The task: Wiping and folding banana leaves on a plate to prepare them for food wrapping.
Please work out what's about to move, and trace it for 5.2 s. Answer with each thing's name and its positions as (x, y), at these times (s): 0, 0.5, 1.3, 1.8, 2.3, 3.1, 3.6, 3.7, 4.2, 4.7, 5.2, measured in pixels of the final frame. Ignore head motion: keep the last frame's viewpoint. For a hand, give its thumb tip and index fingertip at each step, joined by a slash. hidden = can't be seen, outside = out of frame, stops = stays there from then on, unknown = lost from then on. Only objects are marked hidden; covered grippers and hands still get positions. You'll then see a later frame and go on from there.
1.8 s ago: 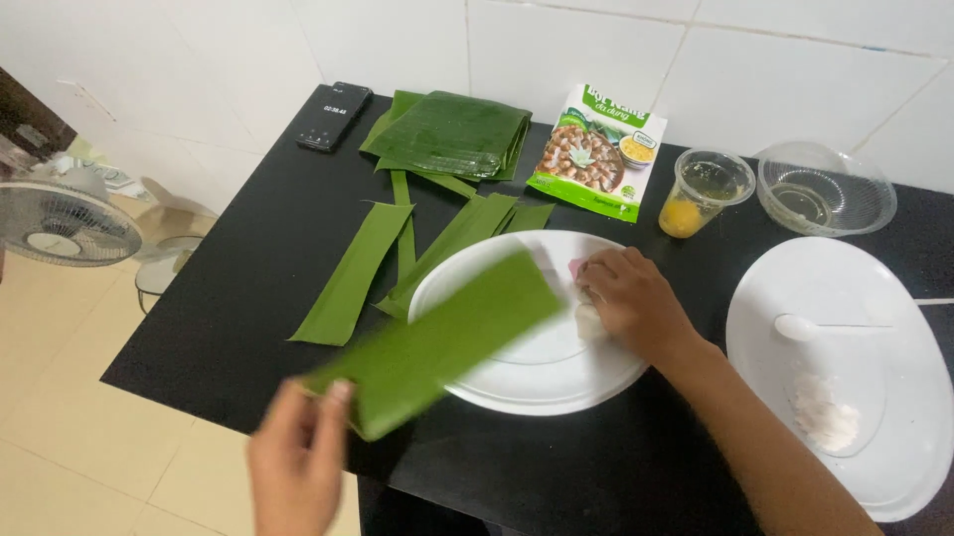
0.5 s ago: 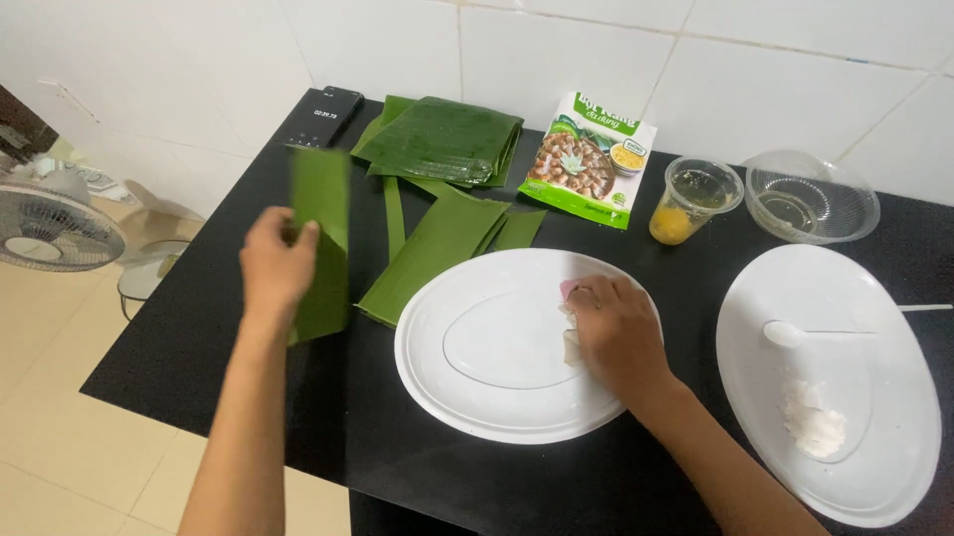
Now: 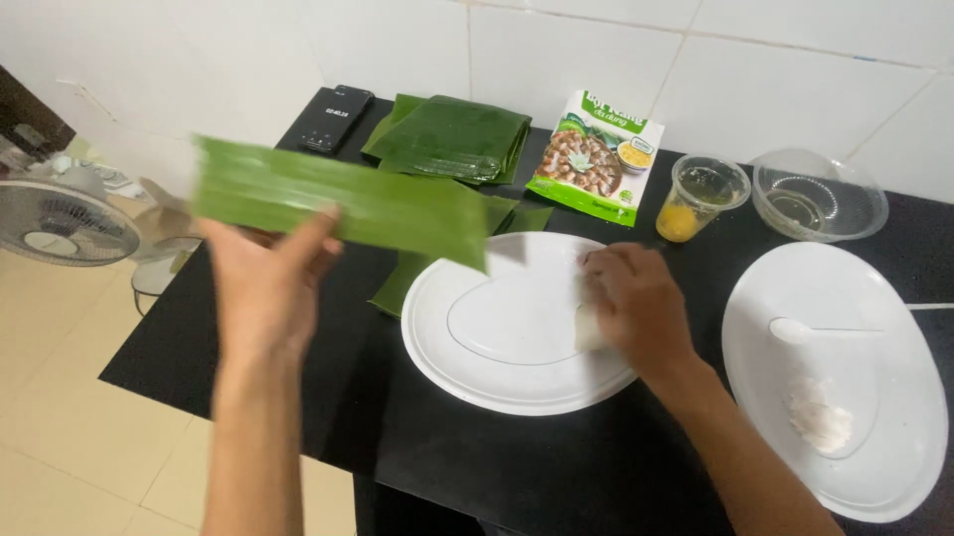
medium-width banana leaf piece: (340, 201) (509, 299) (558, 294) (525, 305) (475, 310) (571, 299) (514, 295) (509, 291) (461, 282) (500, 276) (534, 300)
white and pink wiping cloth: (589, 310) (629, 284) (488, 314) (555, 320) (560, 311) (494, 320) (534, 317) (536, 317) (536, 312) (597, 291) (671, 266)
left hand: (332, 209)/(240, 172) (430, 295)/(452, 308) (468, 325)/(464, 320) (453, 307)/(444, 322) (363, 307)/(358, 316) (473, 300)/(465, 311) (457, 285)/(444, 305) (441, 282)/(428, 300) (360, 276)/(358, 299) (355, 264)/(379, 281) (458, 304)/(459, 290)
right hand: (592, 284)/(587, 268) (644, 240)/(641, 236) (495, 316)/(492, 303) (566, 294)/(567, 291) (570, 280)/(578, 283) (494, 287)/(504, 291) (542, 287)/(545, 276) (547, 284)/(549, 275) (548, 283)/(552, 271) (551, 280)/(558, 263) (689, 211)/(694, 212)

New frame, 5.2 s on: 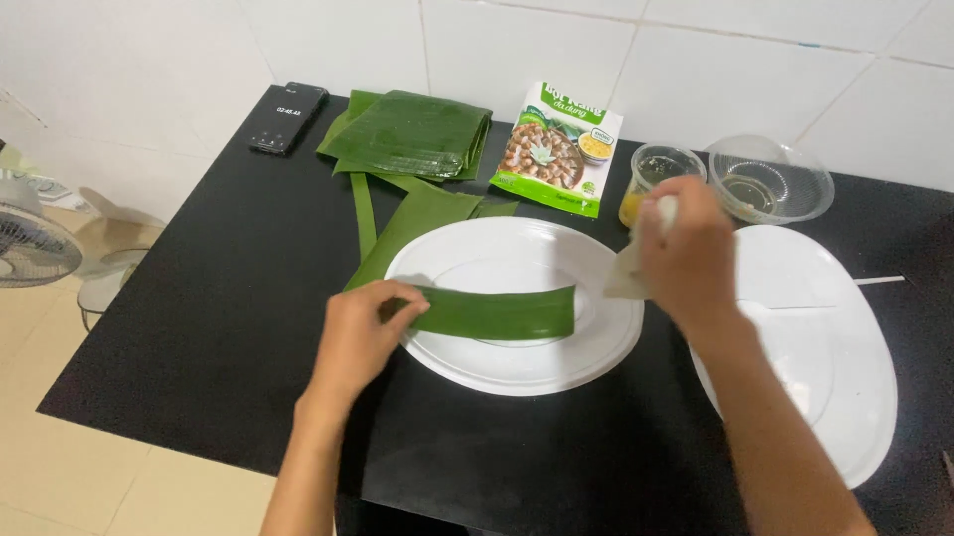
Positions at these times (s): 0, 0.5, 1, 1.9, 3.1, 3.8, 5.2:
medium-width banana leaf piece: (484, 314) (532, 306) (533, 308) (488, 304) (482, 320) (484, 319) (513, 252)
white and pink wiping cloth: (635, 256) (458, 325) (458, 331) (507, 315) (507, 271) (512, 313) (598, 300)
left hand: (423, 307)/(423, 292) (442, 299)/(435, 284) (449, 288)/(435, 274) (409, 298)/(430, 261) (420, 305)/(431, 271) (400, 324)/(419, 294) (448, 288)/(461, 282)
right hand: (650, 200)/(655, 201) (461, 284)/(454, 270) (465, 277)/(461, 285) (515, 269)/(515, 265) (497, 216)/(495, 224) (512, 276)/(519, 274) (612, 315)/(595, 308)

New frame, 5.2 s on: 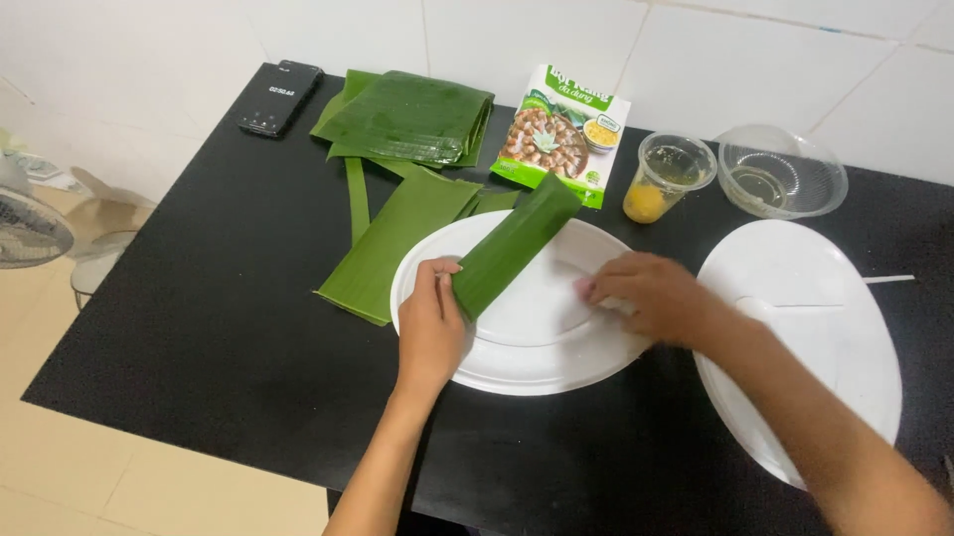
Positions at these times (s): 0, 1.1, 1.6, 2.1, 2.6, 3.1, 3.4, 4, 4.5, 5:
medium-width banana leaf piece: (513, 244) (453, 199) (432, 308) (438, 301) (552, 294) (487, 302) (494, 303) (385, 263) (485, 289) (530, 292)
white and pink wiping cloth: (599, 295) (622, 338) (596, 366) (569, 300) (466, 283) (512, 297) (530, 289) (541, 289) (643, 217) (441, 284)
left hand: (444, 281)/(458, 275) (444, 296)/(439, 272) (455, 301)/(446, 351) (406, 294)/(401, 264) (457, 305)/(451, 296) (439, 296)/(435, 308) (422, 307)/(426, 311) (296, 281)/(306, 271) (402, 325)/(440, 324) (445, 367)/(463, 334)
right hand: (613, 310)/(596, 303) (611, 313)/(579, 287) (580, 324)/(543, 313) (567, 264)/(552, 259) (468, 284)/(464, 260) (519, 274)/(520, 259) (537, 272)/(541, 257) (546, 267)/(554, 249) (675, 170)/(679, 170) (445, 271)/(439, 271)

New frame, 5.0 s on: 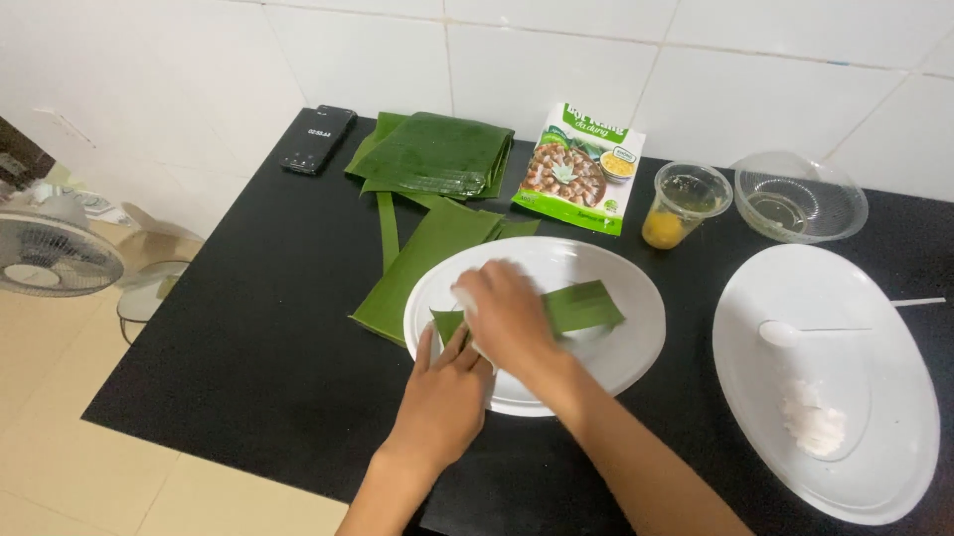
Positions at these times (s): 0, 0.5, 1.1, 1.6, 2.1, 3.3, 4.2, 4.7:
medium-width banana leaf piece: (552, 313) (513, 319) (495, 323) (511, 318) (502, 321) (485, 308) (514, 327) (397, 245)
white and pink wiping cloth: (467, 305) (563, 297) (621, 242) (511, 303) (590, 281) (653, 277) (530, 317) (536, 305)
left hand: (470, 385)/(488, 354) (459, 380)/(488, 340) (442, 373)/(463, 331) (513, 372)/(510, 334) (502, 379)/(482, 337) (447, 317)/(369, 269) (445, 326)/(437, 303) (326, 332)/(341, 302)
right hand: (470, 293)/(464, 293) (572, 282)/(565, 277) (623, 238)/(619, 223) (500, 281)/(511, 280) (607, 264)/(601, 261) (673, 238)/(681, 233) (537, 316)/(527, 289) (537, 287)/(522, 274)

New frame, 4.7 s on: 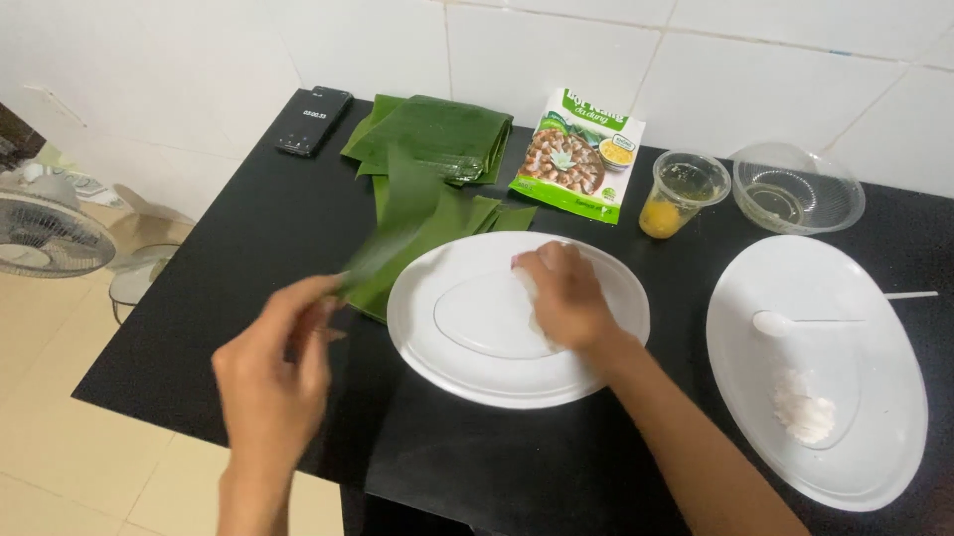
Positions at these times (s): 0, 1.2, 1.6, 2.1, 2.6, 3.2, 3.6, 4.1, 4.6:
wide banana leaf piece: (435, 231) (435, 231) (435, 231) (435, 231) (418, 232) (388, 249) (318, 230) (319, 261) (319, 261)
medium-width banana leaf piece: (394, 226) (477, 308) (377, 227) (411, 242) (402, 220) (372, 231) (297, 206) (297, 234) (297, 234)
narrow banana leaf strip: (380, 198) (380, 198) (380, 198) (380, 198) (380, 198) (380, 198) (380, 198) (380, 198) (360, 182)
white and pink wiping cloth: (532, 295) (554, 293) stops
left hand: (321, 313)/(336, 283) (428, 333)/(441, 326) (275, 300)/(282, 267) (354, 326)/(380, 301) (377, 265)/(361, 251) (342, 268)/(332, 259) (281, 268)/(263, 248) (340, 253)/(324, 234) (364, 236)/(359, 230)
right hand: (533, 277)/(519, 264) (555, 284)/(548, 270) (561, 298)/(548, 273) (556, 282)/(551, 272) (553, 279)/(550, 270) (550, 284)/(548, 269) (552, 290)/(546, 272) stops

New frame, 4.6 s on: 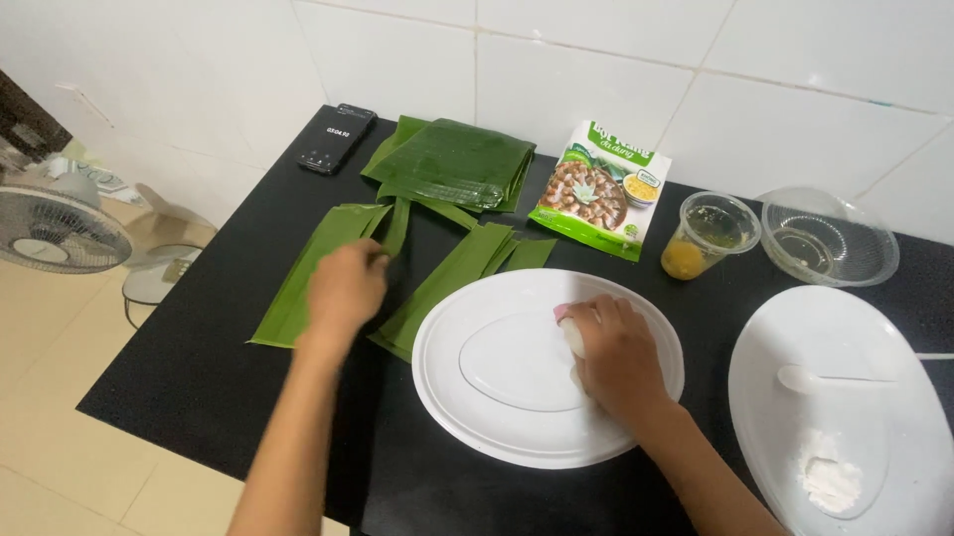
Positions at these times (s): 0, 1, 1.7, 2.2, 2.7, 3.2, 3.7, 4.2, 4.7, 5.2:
narrow banana leaf strip: (395, 235) (565, 390) (664, 421) (532, 403) (648, 502) (639, 402) (530, 417) hidden (675, 397) (537, 395)
white and pink wiping cloth: (574, 341) (655, 423) (505, 330) (523, 347) (612, 332) (502, 356) (517, 348) (585, 337) (523, 350) (535, 351)
left hand: (384, 264)/(379, 256) (491, 338)/(491, 328) (502, 364)/(500, 354) (411, 353)/(411, 352) (410, 382)/(411, 371) (500, 378)/(495, 349) (414, 381)/(405, 350) (370, 378)/(377, 362) (500, 367)/(504, 351) (415, 349)/(416, 346)
right hand: (576, 333)/(570, 315) (612, 380)/(608, 370) (498, 333)/(507, 302) (538, 338)/(526, 314) (614, 286)/(614, 286) (501, 352)/(495, 322) (525, 347)/(515, 316) (597, 299)/(601, 286) (516, 336)/(516, 301) (545, 349)/(534, 314)

